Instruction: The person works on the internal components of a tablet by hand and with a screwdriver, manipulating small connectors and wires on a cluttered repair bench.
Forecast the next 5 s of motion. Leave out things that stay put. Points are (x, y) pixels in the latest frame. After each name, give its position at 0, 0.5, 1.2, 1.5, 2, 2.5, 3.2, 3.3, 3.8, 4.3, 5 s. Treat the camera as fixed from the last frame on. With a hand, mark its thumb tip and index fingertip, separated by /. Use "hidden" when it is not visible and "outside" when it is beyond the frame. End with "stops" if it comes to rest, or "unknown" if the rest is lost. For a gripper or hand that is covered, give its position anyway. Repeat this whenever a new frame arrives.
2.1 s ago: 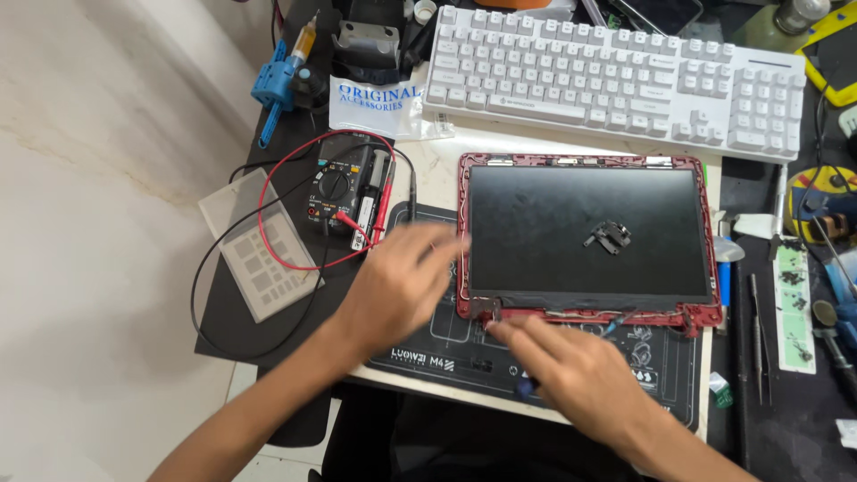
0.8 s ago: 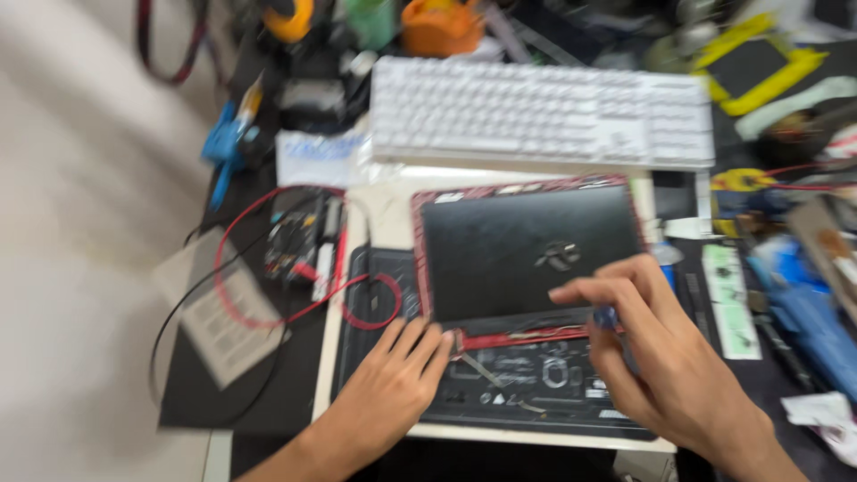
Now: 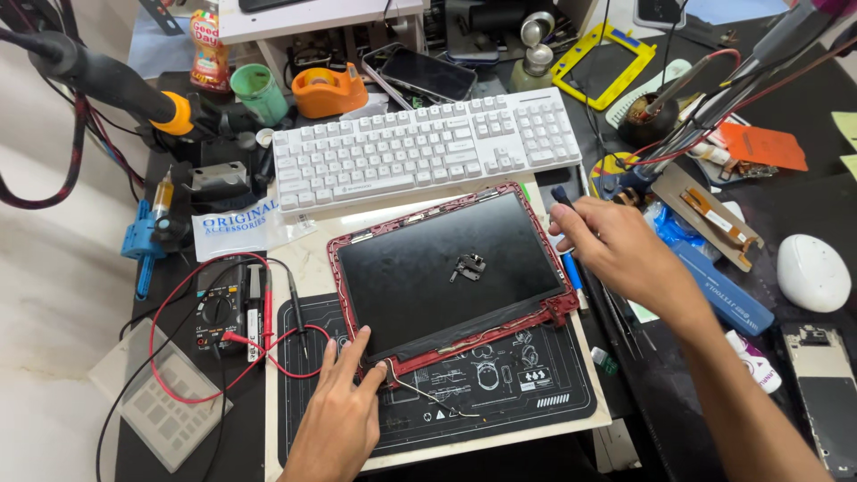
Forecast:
red-framed laptop screen assembly: (450, 278) (453, 275) (455, 276) (459, 273) (465, 266) stops
blue-handled screwdriver: (564, 202) (568, 233) (563, 234) (565, 235) (642, 158) outside outside outside outside outside (836, 128)
left hand: (370, 395)/(382, 365) (366, 400)/(386, 360) (373, 398)/(384, 360) (370, 387)/(381, 350) (429, 370)/(403, 337) (719, 368)/(750, 388) (712, 357)/(709, 352) (667, 301)/(663, 288) (634, 257)/(646, 244) (626, 265)/(639, 247) (652, 267)/(641, 260)
right hand: (558, 214)/(565, 234) (559, 240)/(576, 263) (555, 245)/(568, 258) (557, 244)/(574, 263) (635, 172)/(624, 192) outside/(814, 134) outside outside outside outside (855, 85)/(821, 106)

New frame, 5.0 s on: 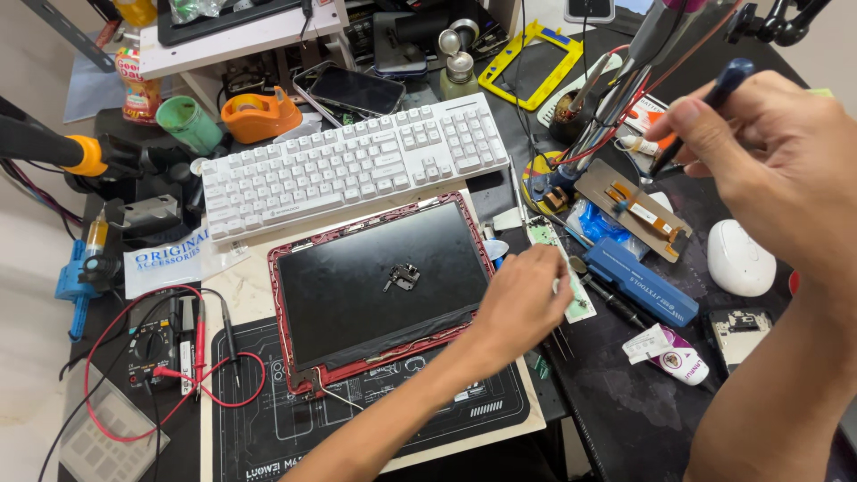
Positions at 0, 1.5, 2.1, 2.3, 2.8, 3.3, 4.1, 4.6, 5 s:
blue-handled screwdriver: (678, 143) (457, 203) (453, 205) (454, 205) (461, 211) (446, 212) (293, 337) (283, 366) (273, 380)
left hand: (565, 280)/(556, 274) (358, 248)/(365, 258) (359, 251)/(370, 257) (359, 250)/(370, 257) (364, 254)/(376, 265) (321, 232)/(339, 231) (294, 360)/(260, 359) (305, 400)/(276, 381) (309, 405)/(277, 380)
right hand: (681, 104)/(665, 122) (475, 192)/(466, 183) (475, 191)/(470, 189) (476, 191)/(472, 188) (469, 194)/(475, 194) (447, 215)/(454, 183) (303, 348)/(287, 307) (305, 373)/(285, 339) (294, 395)/(271, 358)

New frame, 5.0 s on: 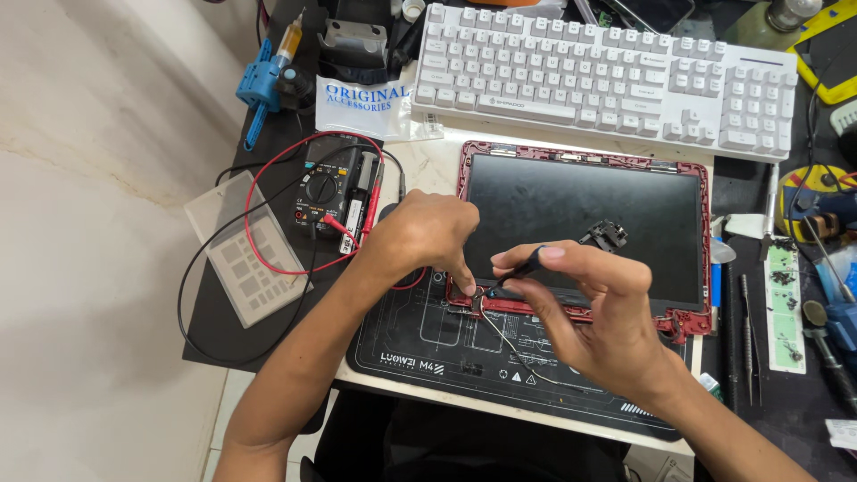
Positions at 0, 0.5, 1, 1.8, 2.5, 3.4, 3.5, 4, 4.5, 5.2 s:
blue-handled screwdriver: (520, 272) (507, 283) (498, 281) (498, 285) (498, 290) (539, 294) (543, 289) (625, 225) (643, 216) (632, 211)
left hand: (462, 297)/(438, 259) (464, 291)/(439, 261) (465, 286)/(436, 264) (454, 276)/(438, 264) (459, 277)/(439, 266) (466, 279)/(441, 266) (465, 278)/(440, 265) (469, 290)/(438, 266) (470, 290)/(438, 269) (586, 263)/(555, 225)
right hand: (515, 293)/(554, 253) (506, 310)/(537, 282) (504, 313)/(527, 285) (504, 325)/(527, 292) (498, 328)/(517, 300) (517, 323)/(516, 297) (519, 320)/(518, 292) (604, 251)/(615, 238) (632, 243)/(647, 223) (615, 239)/(631, 199)

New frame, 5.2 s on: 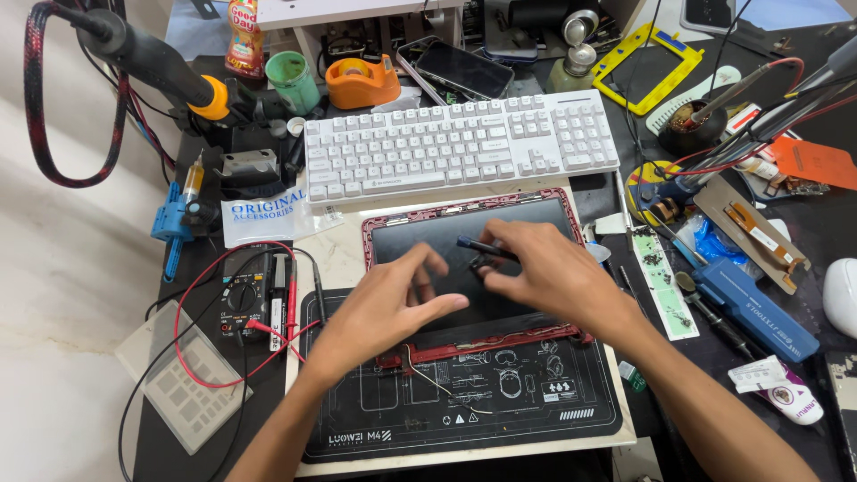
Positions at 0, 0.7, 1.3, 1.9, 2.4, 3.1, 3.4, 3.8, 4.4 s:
blue-handled screwdriver: (491, 250) (471, 261) (460, 296) (457, 300) (468, 306) (658, 323) (649, 344) (643, 344) (640, 345)
small metal hinge bracket: (481, 266) (447, 276) (441, 281) (439, 280) (441, 278) (623, 306) (612, 316) (604, 320) (603, 324)
left hand: (463, 305)/(437, 279) (436, 279)/(447, 270) (433, 274)/(443, 244) (429, 271)/(429, 258) (429, 261)/(429, 254) (551, 327)/(551, 307) (556, 322)/(582, 300) (553, 326)/(578, 296) (564, 326)/(584, 305)
right hand: (485, 277)/(489, 240) (452, 294)/(465, 256) (474, 305)/(452, 267) (476, 297)/(461, 273) (493, 301)/(470, 282) (671, 336)/(638, 305) (661, 355)/(630, 328) (655, 354)/(617, 325) (645, 354)/(617, 323)

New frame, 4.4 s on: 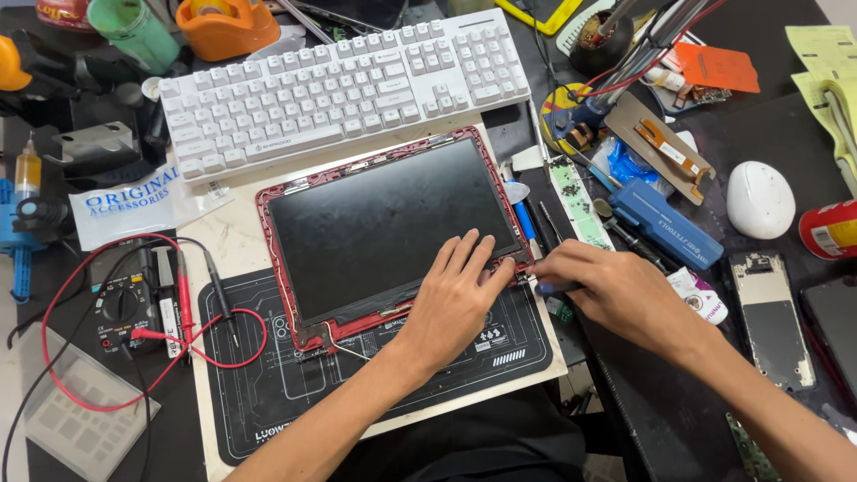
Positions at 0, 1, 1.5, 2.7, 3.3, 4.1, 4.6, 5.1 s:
blue-handled screwdriver: (561, 287) (561, 273) (559, 174) (750, 125) (701, 127) (683, 116) (709, 101) (765, 58)
left hand: (487, 280)/(504, 255) (497, 294)/(514, 262) (495, 298)/(523, 261) (544, 244)/(531, 239) (566, 234)/(551, 225) (569, 201)/(566, 187) (576, 186)/(567, 177) (571, 141)/(570, 151)
right hand: (567, 295)/(538, 269) (557, 284)/(543, 267) (584, 196)/(580, 172) (741, 138)/(754, 112) (701, 139)/(708, 115) (683, 129)/(686, 107) (709, 116)/(710, 91) (781, 62)/(805, 24)

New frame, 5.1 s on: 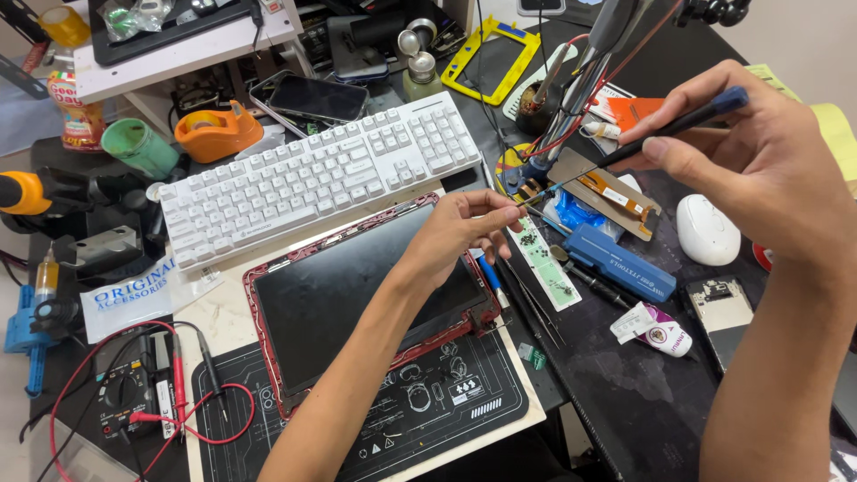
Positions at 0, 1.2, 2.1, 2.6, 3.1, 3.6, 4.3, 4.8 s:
blue-handled screwdriver: (640, 145) (559, 237) (530, 266) (538, 285) (526, 287) (508, 298) stops
left hand: (514, 211)/(519, 218) (459, 291)/(474, 276) (452, 338)/(480, 306) stops
right hand: (652, 148)/(664, 118) (559, 256)/(550, 230) (525, 291)/(529, 267) (533, 274)/(569, 265) (517, 274)/(536, 252) (512, 286)/(528, 250) (522, 299)/(525, 261) (514, 290)/(525, 258)

